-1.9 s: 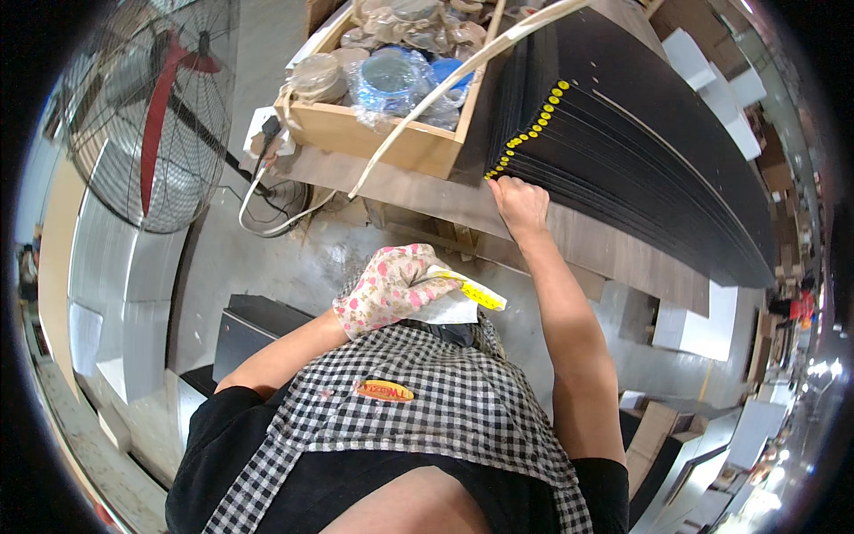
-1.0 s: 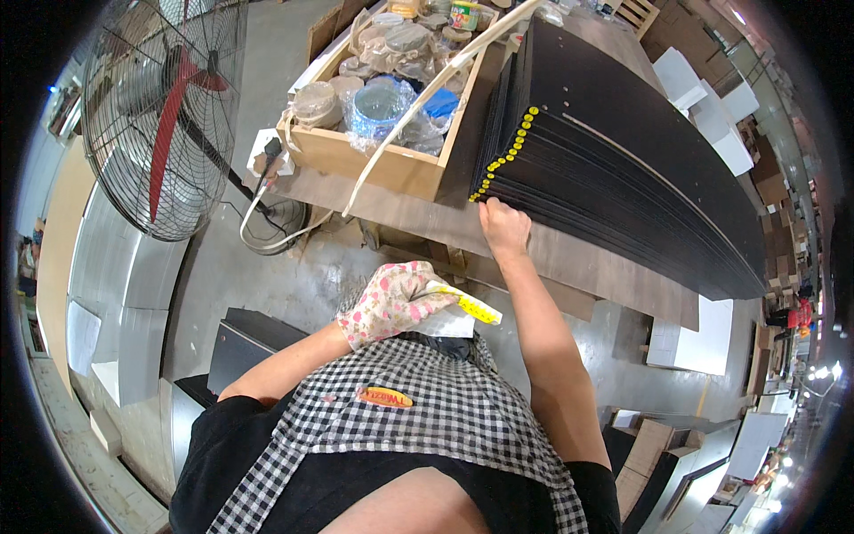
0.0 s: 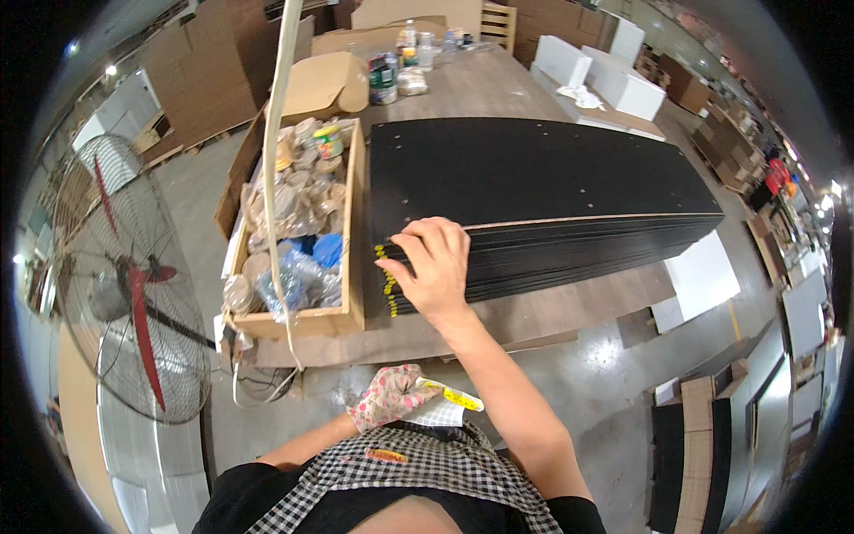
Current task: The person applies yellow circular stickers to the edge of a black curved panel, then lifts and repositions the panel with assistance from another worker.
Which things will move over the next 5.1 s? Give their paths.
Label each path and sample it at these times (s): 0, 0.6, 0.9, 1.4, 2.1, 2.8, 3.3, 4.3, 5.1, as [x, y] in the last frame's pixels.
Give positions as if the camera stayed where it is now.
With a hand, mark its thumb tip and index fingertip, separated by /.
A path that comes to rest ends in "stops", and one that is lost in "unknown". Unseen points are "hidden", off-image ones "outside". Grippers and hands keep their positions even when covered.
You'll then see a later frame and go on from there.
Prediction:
yellow sticker sheet: [443, 403] [454, 389] [473, 382] [648, 361] [719, 305] [701, 244] [673, 206] [547, 132] [393, 162]
left hand: [432, 395]/[430, 389] [454, 386]/[453, 380] [469, 365]/[465, 361] [639, 347]/[636, 348] [700, 308]/[697, 283] [695, 257]/[680, 235] [676, 223]/[657, 214] [621, 170]/[610, 171] [534, 127]/[525, 129]
right hand: [385, 265]/[399, 244] [402, 280]/[402, 245] [493, 296]/[497, 279] [671, 376]/[657, 380] [728, 322]/[727, 323] [707, 251]/[706, 253] [675, 204]/[672, 203] [553, 119]/[546, 121] [398, 144]/[387, 145]

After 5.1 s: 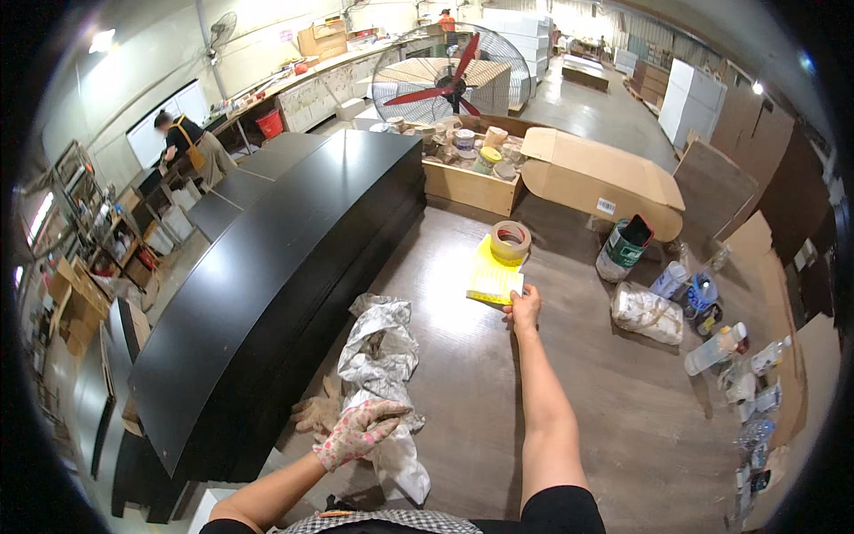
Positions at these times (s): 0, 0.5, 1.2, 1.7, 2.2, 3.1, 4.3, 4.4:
yellow sticker sheet: [495, 283] [494, 276] [497, 279] [496, 258] stops
bunch of long black panels: [254, 247] [254, 247] [254, 247] [254, 247] [254, 247] [254, 247] [253, 325] [249, 323]
left hand: [397, 421]/[404, 406] [484, 320]/[489, 292] [491, 314]/[493, 290] [490, 295]/[489, 269] [414, 476]/[427, 460] [260, 503]/[276, 498] [146, 400]/[141, 384] [145, 399]/[142, 383]
right hand: [512, 288]/[520, 282] [511, 281]/[520, 280] [511, 247]/[513, 239] [510, 270]/[511, 255] [465, 351]/[463, 341] [287, 456]/[290, 441] [217, 411]/[221, 384] [210, 411]/[212, 387]

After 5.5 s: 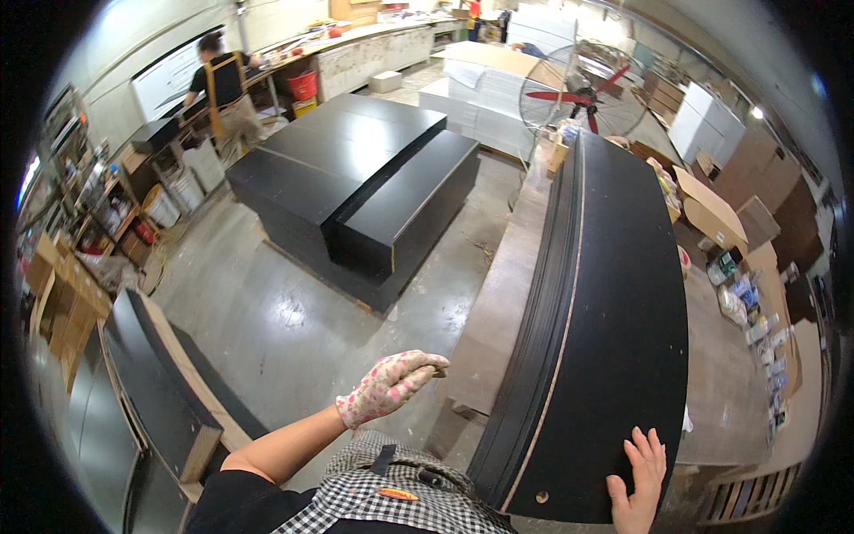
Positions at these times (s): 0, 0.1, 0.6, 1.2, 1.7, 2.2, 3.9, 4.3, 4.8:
bunch of long black panels: [624, 307] [624, 307] [624, 307] [624, 307] [632, 247] [643, 259] [573, 337] [609, 319] [647, 256]
left hand: [427, 374]/[442, 365] [439, 353]/[454, 340] [425, 201]/[457, 223] [554, 145]/[558, 142] [606, 145]/[608, 141] [611, 151]/[610, 155] [545, 144]/[555, 138] [559, 122]/[566, 114] [565, 104]/[569, 101]
right hand: [615, 474]/[630, 443] [632, 469]/[645, 444] [646, 484]/[660, 477] [648, 497]/[665, 505] [624, 480]/[620, 516] [636, 469]/[624, 509] outside unknown

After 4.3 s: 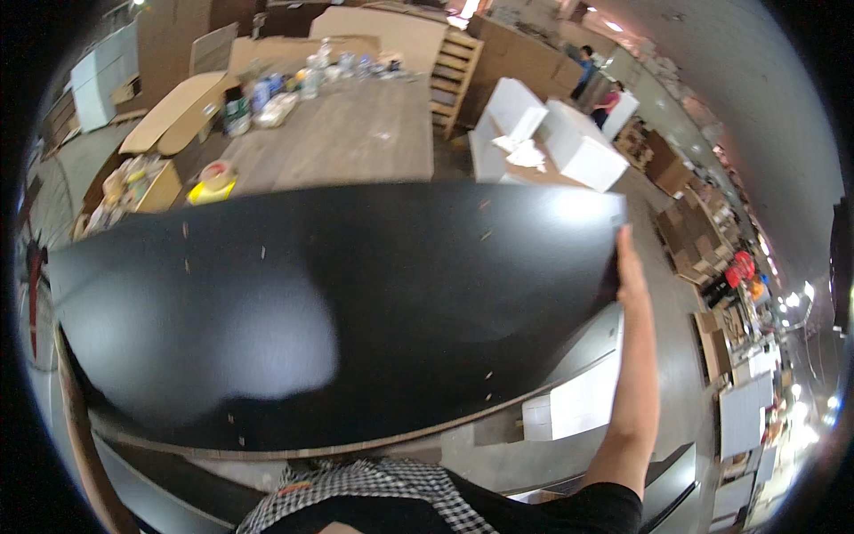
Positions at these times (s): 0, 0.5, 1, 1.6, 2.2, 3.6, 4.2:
bunch of long black panels: [347, 314] [251, 265] [214, 297] [217, 293] [225, 267] outside outside
left hand: [63, 335]/[52, 318] [44, 324]/[40, 311] [60, 326]/[44, 315] [52, 332]/[49, 312] [44, 333]/[48, 306] outside outside
right hand: [624, 224]/[606, 237] [663, 258]/[649, 238] [654, 264]/[640, 249] [648, 267]/[637, 248] unknown

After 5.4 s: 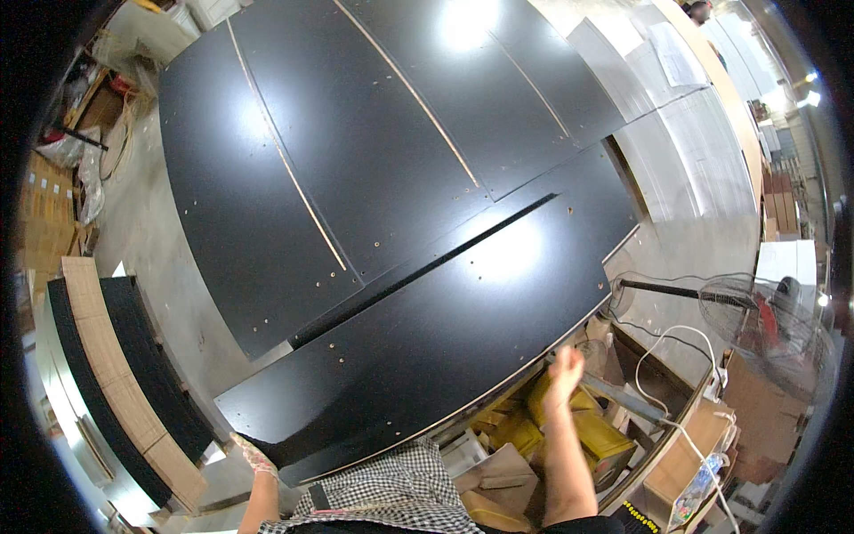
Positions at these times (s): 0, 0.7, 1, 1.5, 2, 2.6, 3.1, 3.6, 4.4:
bunch of long black panels: [440, 340] [497, 288] [499, 281] [497, 268] [486, 289] [486, 294] [494, 292] [532, 245] [523, 238]
left hand: [242, 453]/[238, 433] [297, 387]/[305, 389] [297, 379]/[310, 381] [298, 376]/[306, 375] [304, 379]/[322, 379] [315, 381]/[323, 384] [323, 383]/[312, 394] [301, 403]/[308, 403] [298, 394]/[307, 396]
right hand: [567, 348]/[568, 350] [532, 318]/[527, 320] [531, 307]/[526, 309] [531, 299]/[525, 302] [419, 390]/[415, 383] [426, 391]/[433, 400] [474, 400]/[474, 412] [621, 181]/[623, 198] [631, 173]/[629, 189]

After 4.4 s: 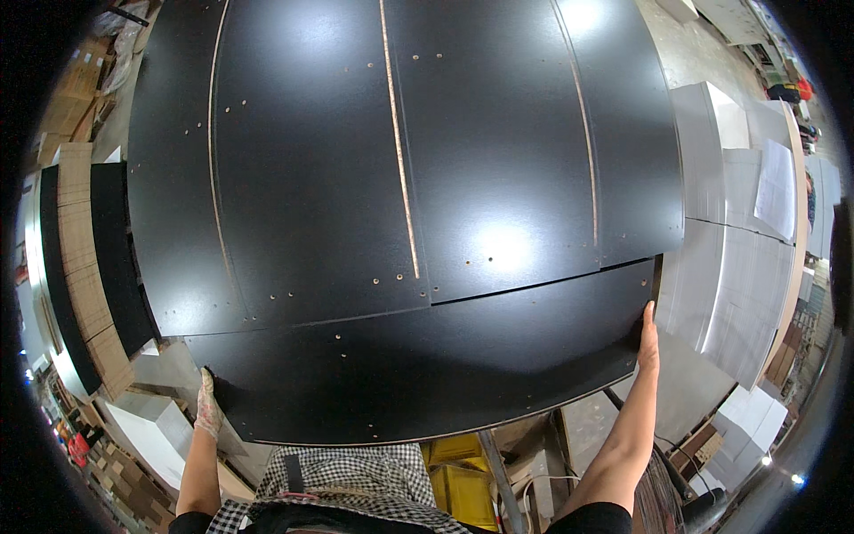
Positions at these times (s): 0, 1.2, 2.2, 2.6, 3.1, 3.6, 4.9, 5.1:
bunch of long black panels: [440, 367] [439, 361] [393, 374] [372, 370] [391, 348] [387, 355] stops
left hand: [201, 369]/[216, 363] [200, 358]/[219, 358] [216, 353]/[236, 357] [223, 356]/[241, 351] [219, 396]/[227, 394] [198, 386]/[206, 378] [209, 421]/[215, 412] [236, 487]/[244, 476]
right hand: [651, 301]/[640, 308] [451, 396]/[434, 374] [422, 397]/[401, 377] [409, 397]/[392, 378] [391, 410]/[386, 408] [344, 418]/[344, 422] [221, 461]/[223, 450] [216, 500]/[219, 489]

